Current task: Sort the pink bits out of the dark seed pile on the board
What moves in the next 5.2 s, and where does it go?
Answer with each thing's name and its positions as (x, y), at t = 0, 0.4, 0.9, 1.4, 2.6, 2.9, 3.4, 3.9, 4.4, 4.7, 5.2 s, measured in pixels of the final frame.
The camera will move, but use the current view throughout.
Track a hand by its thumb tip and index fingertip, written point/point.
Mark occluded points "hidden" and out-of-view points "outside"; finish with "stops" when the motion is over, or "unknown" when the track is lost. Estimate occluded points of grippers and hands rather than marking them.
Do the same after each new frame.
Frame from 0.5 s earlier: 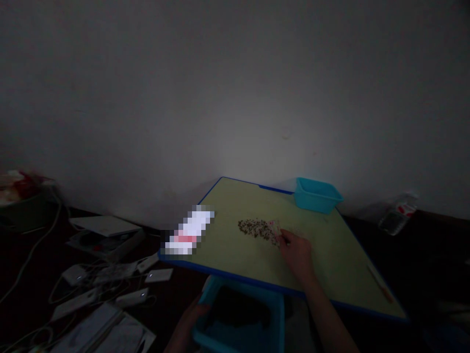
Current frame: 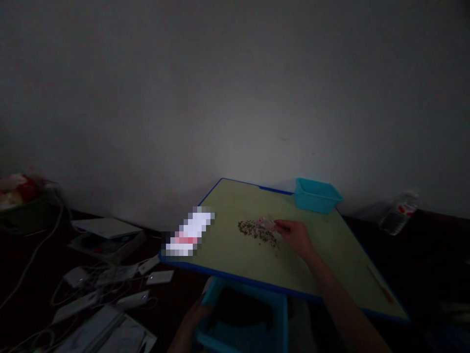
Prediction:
clear plastic scraper card with pink pattern: (267, 224) (264, 234) (262, 236) (261, 237) (259, 246) (259, 247) (259, 247) (258, 248) stops
right hand: (277, 227)/(271, 224) (275, 232)/(268, 229) (273, 236)/(266, 232) (272, 239)/(265, 233) (267, 247)/(263, 242) (268, 248)/(262, 243) (266, 249)/(262, 243) (266, 249)/(262, 245) (266, 250)/(262, 244) (266, 252)/(261, 248) (266, 252)/(261, 248)

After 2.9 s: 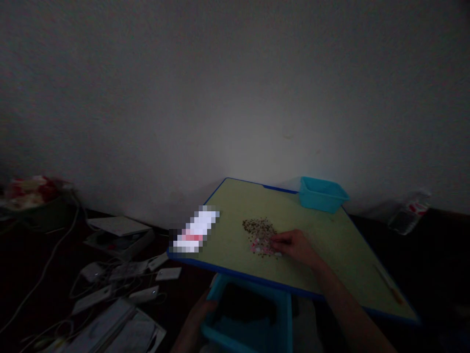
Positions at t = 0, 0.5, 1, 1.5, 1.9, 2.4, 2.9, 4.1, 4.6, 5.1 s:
clear plastic scraper card with pink pattern: (264, 245) (263, 245) (262, 247) (263, 248) (262, 248) (262, 250) (262, 250) (298, 257) (292, 264) (285, 261)
left hand: (220, 300)/(223, 293) (220, 299)/(226, 286) (220, 299)/(227, 283) unknown
right hand: (272, 246)/(267, 242) (271, 247)/(267, 241) (271, 248)/(267, 244) (271, 248)/(266, 242) (271, 250)/(266, 246) (271, 251)/(265, 246) (271, 251)/(266, 246) (308, 258)/(303, 256) (303, 266)/(297, 263) (296, 262)/(290, 260)

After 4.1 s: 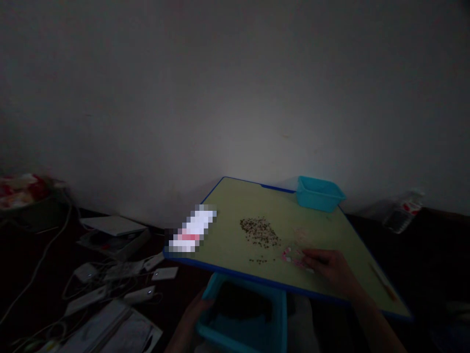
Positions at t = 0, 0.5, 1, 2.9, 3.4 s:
clear plastic scraper card with pink pattern: (295, 256) (289, 263) (281, 260) (263, 269) (267, 238)
right hand: (304, 257)/(300, 255) (300, 265)/(294, 262) (293, 261)/(287, 258) (274, 268)/(266, 267) (280, 241)/(271, 237)

